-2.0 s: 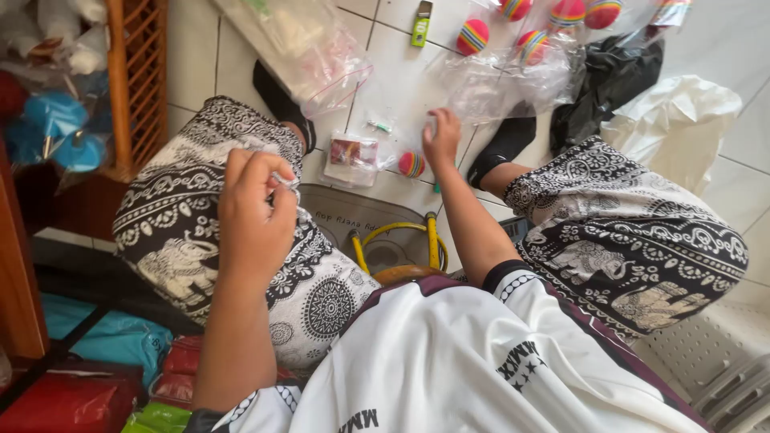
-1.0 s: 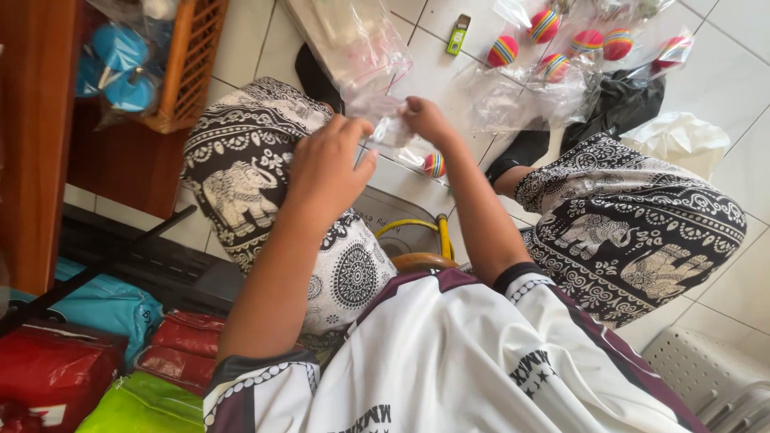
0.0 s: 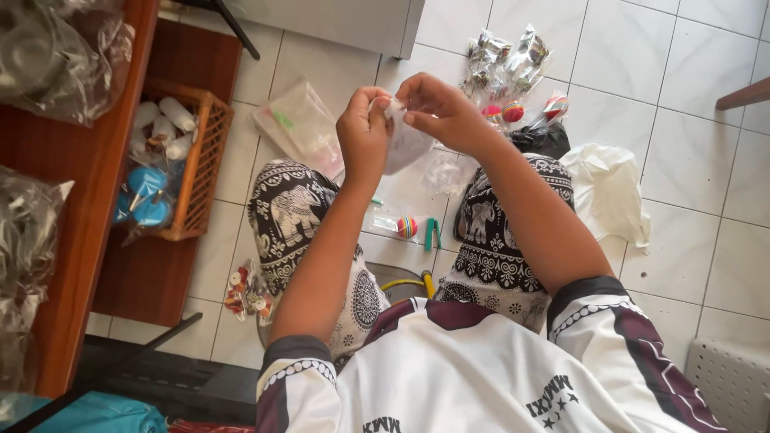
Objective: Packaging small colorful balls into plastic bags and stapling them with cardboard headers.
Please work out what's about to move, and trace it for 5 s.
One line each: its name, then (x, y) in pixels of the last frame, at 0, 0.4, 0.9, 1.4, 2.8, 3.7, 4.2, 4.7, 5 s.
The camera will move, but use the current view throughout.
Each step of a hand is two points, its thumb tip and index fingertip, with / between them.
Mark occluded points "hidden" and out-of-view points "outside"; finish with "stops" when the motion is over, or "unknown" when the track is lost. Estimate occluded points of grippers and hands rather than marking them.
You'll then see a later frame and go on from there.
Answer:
translucent plastic bag: (404, 138) (416, 126) (422, 138) (417, 129) (414, 130) (410, 125) (395, 128) (402, 140) (412, 128)
left hand: (385, 103)/(388, 103) (411, 99)/(392, 88) (401, 100)/(392, 100) (376, 105)/(375, 112) (376, 114)/(374, 120) (375, 113)/(379, 116) (378, 107)/(379, 112) (376, 112)/(383, 116) (386, 117)/(388, 122)
right hand: (405, 124)/(401, 101) (395, 94)/(395, 94) (402, 98)/(403, 95) (390, 104)/(392, 99) (384, 116)/(387, 109) (387, 110)/(393, 107) (392, 104)/(392, 101) (391, 128)/(393, 128) (396, 122)/(405, 134)

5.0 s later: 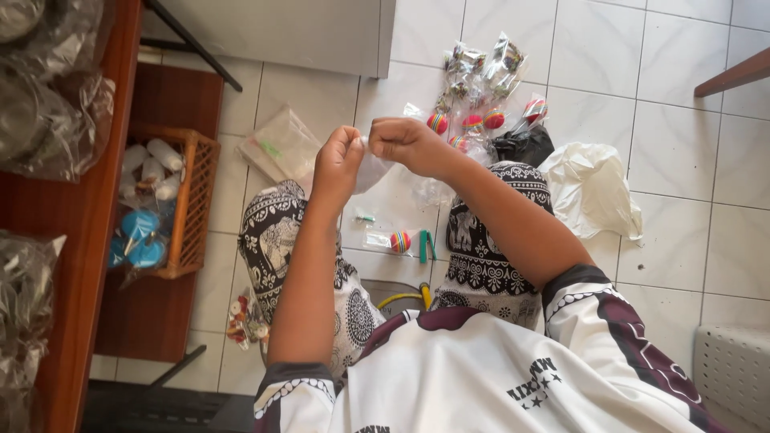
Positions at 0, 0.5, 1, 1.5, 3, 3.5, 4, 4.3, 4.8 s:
translucent plastic bag: (371, 168) (366, 171) (393, 182) (370, 156) (348, 271) (353, 261) (373, 192) (369, 195) (333, 193)
wrapped stack of cards: hidden hidden (398, 197) hidden hidden hidden hidden (361, 199) (373, 200)
left hand: (359, 143)/(362, 147) (362, 139)/(363, 143) (395, 158)/(389, 133) (344, 129)/(334, 105) (367, 299)/(339, 248) (403, 296)/(395, 241) (335, 197)/(308, 175) (320, 180)/(318, 183) (262, 181)/(269, 166)
right hand: (369, 148)/(379, 158) (377, 141)/(378, 155) (412, 95)/(413, 60) (384, 118)/(379, 114) (374, 282)/(375, 284) (361, 252)/(349, 226) (382, 205)/(368, 195) (392, 194)/(374, 179) (402, 174)/(377, 163)

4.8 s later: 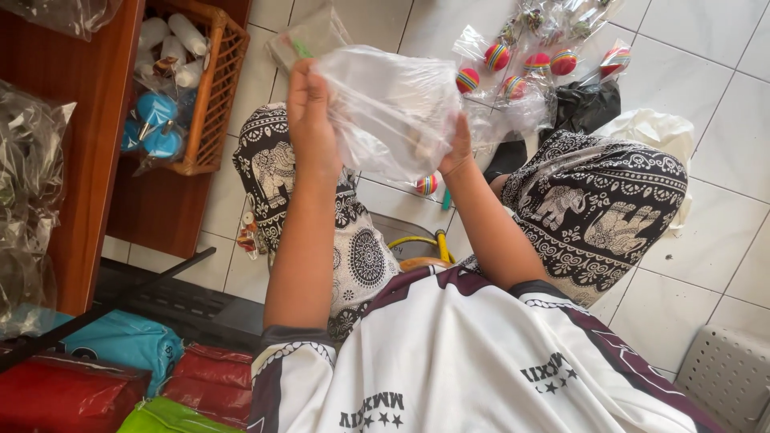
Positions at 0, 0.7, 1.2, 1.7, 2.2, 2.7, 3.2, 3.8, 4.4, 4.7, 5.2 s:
translucent plastic bag: (387, 111) (386, 102) (372, 167) (408, 158) stops
wrapped stack of cards: (415, 135) (452, 122) (454, 117) (424, 128) (443, 136) (445, 134) (450, 139) (481, 142) (408, 179) (373, 215) (398, 197)
clear zip bag with pink seal: hidden (441, 97) (448, 88) (397, 93) (388, 83) (435, 89) (436, 90) (434, 96) (393, 94) (332, 97) (363, 87)
red and yellow header cards: hidden hidden (446, 92) (396, 97) (390, 94) (434, 93) (430, 100) (433, 104) hidden hidden hidden
cream card with punched hole: hidden (395, 117) (395, 117) (376, 101) (348, 78) (386, 81) (393, 89) (396, 83) (356, 94) (297, 109) (337, 93)
left hand: (314, 78)/(323, 64) (281, 92)/(287, 98) (345, 135)/(343, 136) (401, 115)/(389, 94) (386, 114)/(356, 77) (369, 99)/(370, 77) (384, 112)/(401, 83) (414, 115)/(419, 114) (356, 114)/(310, 73) (292, 119)/(255, 96) (342, 108)/(312, 73)
right hand: (455, 111)/(427, 95) (470, 102)/(448, 97) (475, 101)/(462, 90) (441, 110)/(428, 99) (480, 113)/(465, 91) (483, 118)/(467, 93) (485, 119)/(480, 90) (527, 117)/(490, 82) (417, 153)/(414, 149) (368, 213)/(369, 192) (404, 92)/(375, 73)

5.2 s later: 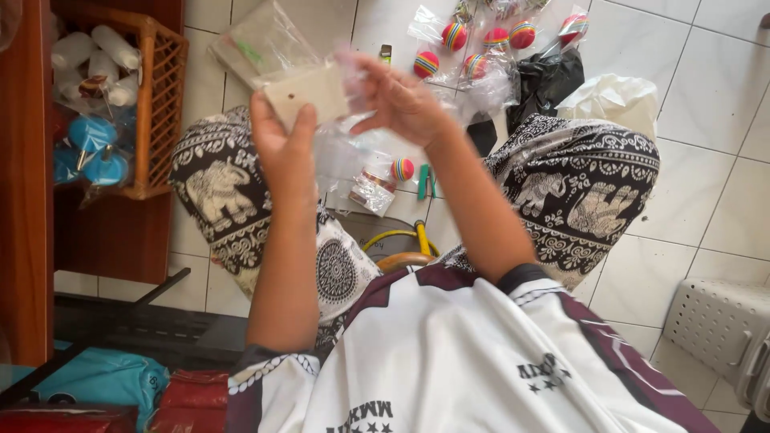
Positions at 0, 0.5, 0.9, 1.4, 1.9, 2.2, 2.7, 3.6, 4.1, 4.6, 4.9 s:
clear zip bag with pink seal: (331, 87) (386, 60) (433, 37) (422, 19) (394, 17) (404, 29) (391, 3) (390, 34) (390, 29) (401, 22) (404, 20)
red and yellow header cards: hidden hidden hidden (420, 34) (390, 18) (386, 18) (378, 16) (374, 40) (381, 35) (399, 29) (402, 27)
left hand: (311, 113)/(274, 78) (415, 45)/(402, 43) (417, 34)/(414, 38) (416, 15)/(420, 21) (371, 11)/(370, 15) (399, 27)/(392, 36) (370, 23)/outside (348, 16)/outside (363, 20)/outside (385, 57)/(372, 52) (387, 59)/(371, 60)
right hand: (376, 86)/(343, 68) (418, 50)/(418, 44) (448, 27)/(452, 7) outside/(429, 15) (423, 23)/(438, 32) (423, 25)/(399, 19) (419, 9)/(413, 9) (406, 48)/(411, 43) (415, 38)/(414, 31) (436, 22)/(435, 15) (440, 20)/(444, 10)

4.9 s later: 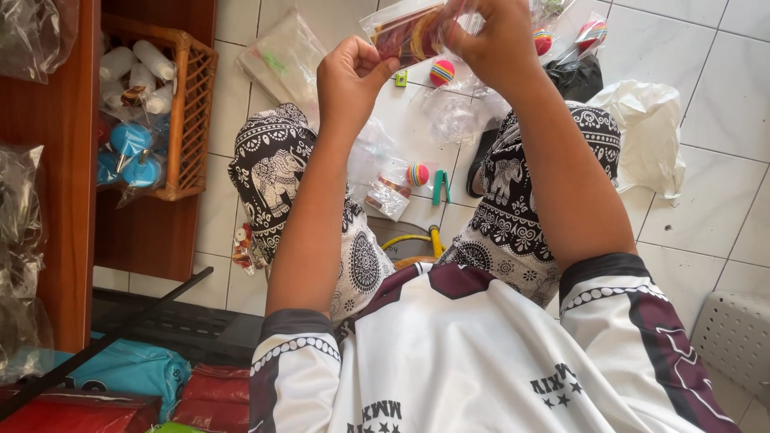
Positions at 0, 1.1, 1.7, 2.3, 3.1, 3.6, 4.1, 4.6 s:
clear zip bag with pink seal: (411, 30) (388, 63) (403, 62) hidden hidden hidden hidden hidden
red and yellow header cards: (409, 36) (384, 67) (435, 27) (427, 53) (426, 26) (425, 11) (458, 15) outside
single red and yellow header card: hidden hidden hidden hidden hidden outside (410, 28) (407, 22)
left hand: (395, 66)/(379, 67) (396, 84)/(380, 73) (376, 105)/(371, 96) (380, 91)/(382, 92) (398, 44)/(389, 42) (369, 17)/(370, 8) (390, 27)/(380, 8) (430, 37)/outside
right hand: (445, 29)/(448, 20) (422, 43)/(416, 33) (460, 26)/(463, 19) (442, 48)/(443, 44) (433, 19)/(405, 7) (449, 4)/outside (435, 36)/outside (429, 22)/outside

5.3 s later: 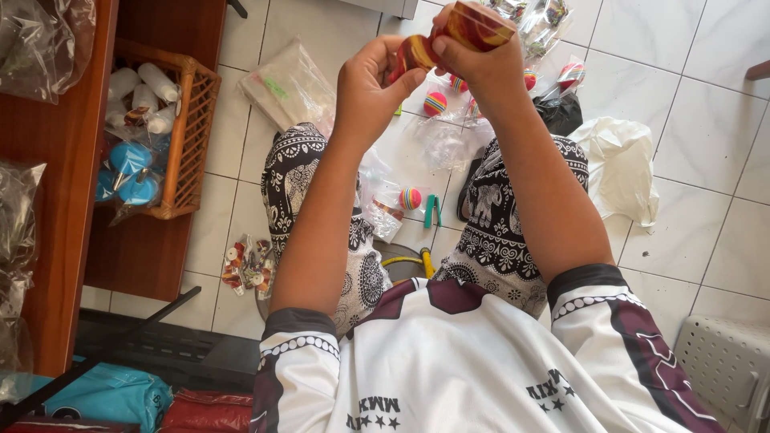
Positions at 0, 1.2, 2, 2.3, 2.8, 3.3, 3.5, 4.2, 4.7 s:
red and yellow header cards: (478, 26) hidden hidden hidden hidden (475, 79) (443, 81) (448, 46) (445, 40)
single red and yellow header card: (411, 55) (416, 68) (398, 93) (392, 103) (406, 111) (405, 119) (405, 122) (404, 140) hidden
left hand: (419, 78)/(414, 47) (405, 81)/(411, 55) (408, 80)/(403, 91) (411, 99)/(403, 97) (396, 116)/(393, 100) (408, 95)/(411, 86) (448, 101)/(424, 67) (389, 52)/(411, 59) (420, 66)/(411, 45)

